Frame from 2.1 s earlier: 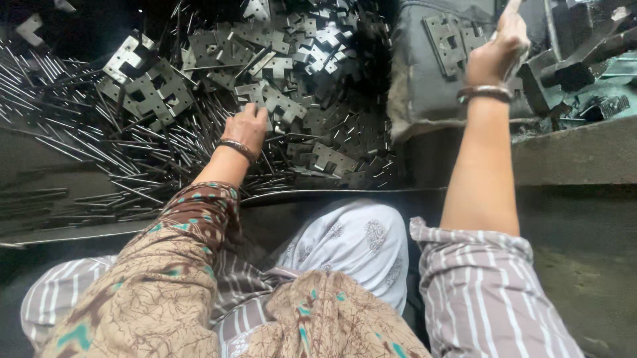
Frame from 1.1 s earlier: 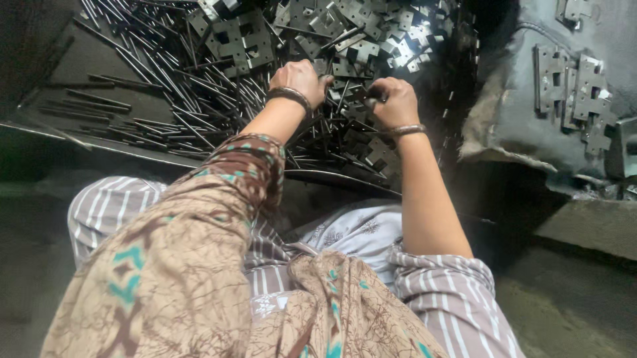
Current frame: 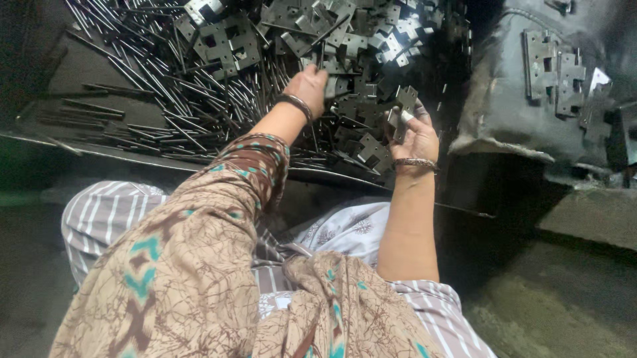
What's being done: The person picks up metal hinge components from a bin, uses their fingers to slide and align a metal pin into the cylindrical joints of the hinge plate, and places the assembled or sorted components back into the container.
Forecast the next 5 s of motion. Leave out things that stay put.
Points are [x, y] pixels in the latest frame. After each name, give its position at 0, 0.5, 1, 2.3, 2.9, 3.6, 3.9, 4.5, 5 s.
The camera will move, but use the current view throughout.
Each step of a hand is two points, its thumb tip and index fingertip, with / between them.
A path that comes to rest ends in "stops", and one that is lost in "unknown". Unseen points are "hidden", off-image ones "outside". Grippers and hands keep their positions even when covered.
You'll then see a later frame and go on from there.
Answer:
notched steel hinge plate: [403, 107] [392, 102] [326, 122] [367, 100] hidden hidden hidden hidden hidden
notched steel hinge plate: [335, 84] [321, 85] [311, 121] [361, 89] hidden hidden hidden hidden hidden
notched steel hinge plate: hidden hidden hidden hidden hidden [227, 80] [254, 91] [288, 130] [307, 123]
notched steel hinge plate: hidden hidden hidden hidden hidden hidden hidden [374, 134] [327, 116]
left hand: [321, 95]/[321, 79] [311, 96]/[309, 88] [300, 96]/[324, 101] [231, 84]/[214, 58] [256, 132]/[264, 121] [235, 107]/[229, 71] [261, 106]/[271, 88] [278, 127]/[279, 123] [298, 103]/[317, 103]
right hand: [404, 114]/[415, 97] [392, 115]/[404, 92] [337, 132]/[340, 100] [373, 117]/[373, 96] [577, 81]/[607, 50] [352, 120]/[352, 82] [362, 122]/[364, 89] [379, 126]/[386, 117] [345, 138]/[349, 129]

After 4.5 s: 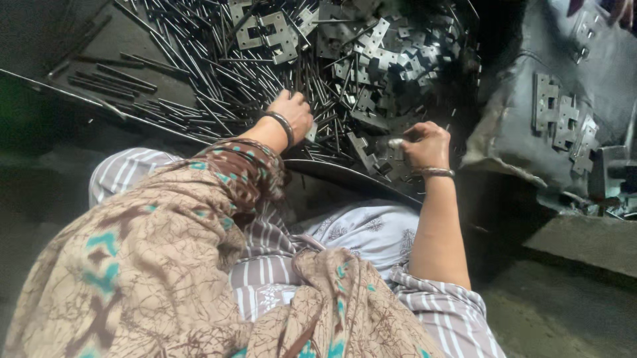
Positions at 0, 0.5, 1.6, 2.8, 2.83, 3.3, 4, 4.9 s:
notched steel hinge plate: [310, 130] [332, 127] hidden hidden hidden hidden hidden hidden
notched steel hinge plate: [396, 145] [355, 123] hidden hidden hidden hidden hidden hidden
notched steel hinge plate: hidden hidden hidden [417, 125] [414, 127] [410, 129] [399, 116] [444, 114]
notched steel hinge plate: hidden hidden hidden [333, 114] [333, 117] [319, 79] hidden hidden
left hand: [301, 126]/[302, 122] [325, 105]/[345, 107] [268, 46]/[271, 27] [328, 116]/[327, 109] [328, 116]/[327, 110] [336, 88]/[338, 93] [290, 41]/[268, 35] [291, 51]/[275, 40]
right hand: [403, 137]/[411, 129] [370, 146]/[375, 138] [498, 109]/[507, 91] [415, 140]/[433, 115] [415, 141]/[432, 116] [409, 140]/[425, 114] [404, 137]/[405, 114] [453, 139]/[458, 116]

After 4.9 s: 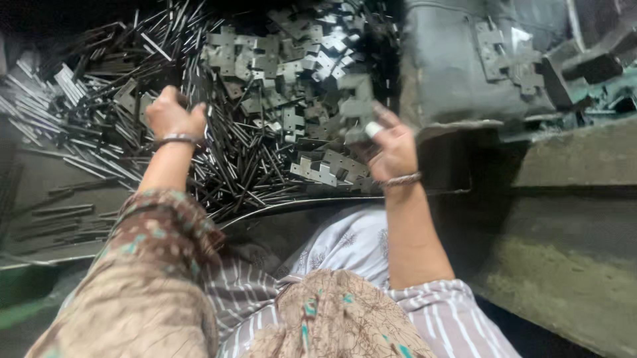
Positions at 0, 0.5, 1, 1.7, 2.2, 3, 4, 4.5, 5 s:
notched steel hinge plate: hidden hidden hidden [347, 121] [364, 128] [322, 129] hidden hidden hidden
thin steel hinge pin: hidden [261, 150] [270, 159] [256, 134] [281, 136] hidden hidden hidden hidden
left hand: [205, 107]/[187, 104] [269, 159]/[256, 151] [262, 165]/[252, 161] [257, 149]/[262, 134] [289, 144]/[280, 135] [323, 163]/[315, 137] [286, 145]/[279, 134] [271, 149]/[269, 140] [117, 135]/[71, 141]
right hand: [373, 126]/[370, 103] [428, 77]/[425, 50] [302, 161]/[289, 151] [359, 134]/[367, 119] [374, 132]/[375, 119] [342, 143]/[336, 114] [337, 134]/[334, 121] stops

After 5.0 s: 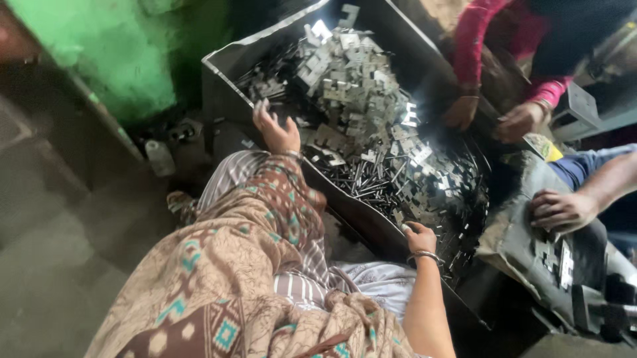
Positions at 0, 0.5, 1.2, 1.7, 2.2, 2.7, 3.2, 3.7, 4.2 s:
U-shaped bent metal rod: hidden hidden hidden [402, 233] [431, 245] [395, 236] [387, 245] [406, 236] [394, 233]
left hand: [294, 118]/[273, 102] [247, 111]/[240, 108] [276, 116]/[268, 111] [385, 215]/[401, 209] [401, 229]/[407, 227] [348, 167]/[338, 166] [356, 185]/[335, 185] [371, 186]/[349, 182] [358, 191]/[338, 184]
right hand: [404, 227]/[407, 222] [407, 225]/[413, 219] [421, 219]/[424, 217] [435, 233]/[422, 215] [417, 244]/[411, 220] [403, 229]/[383, 215] [392, 242]/[379, 229] [407, 238]/[393, 224] [401, 238]/[388, 219]

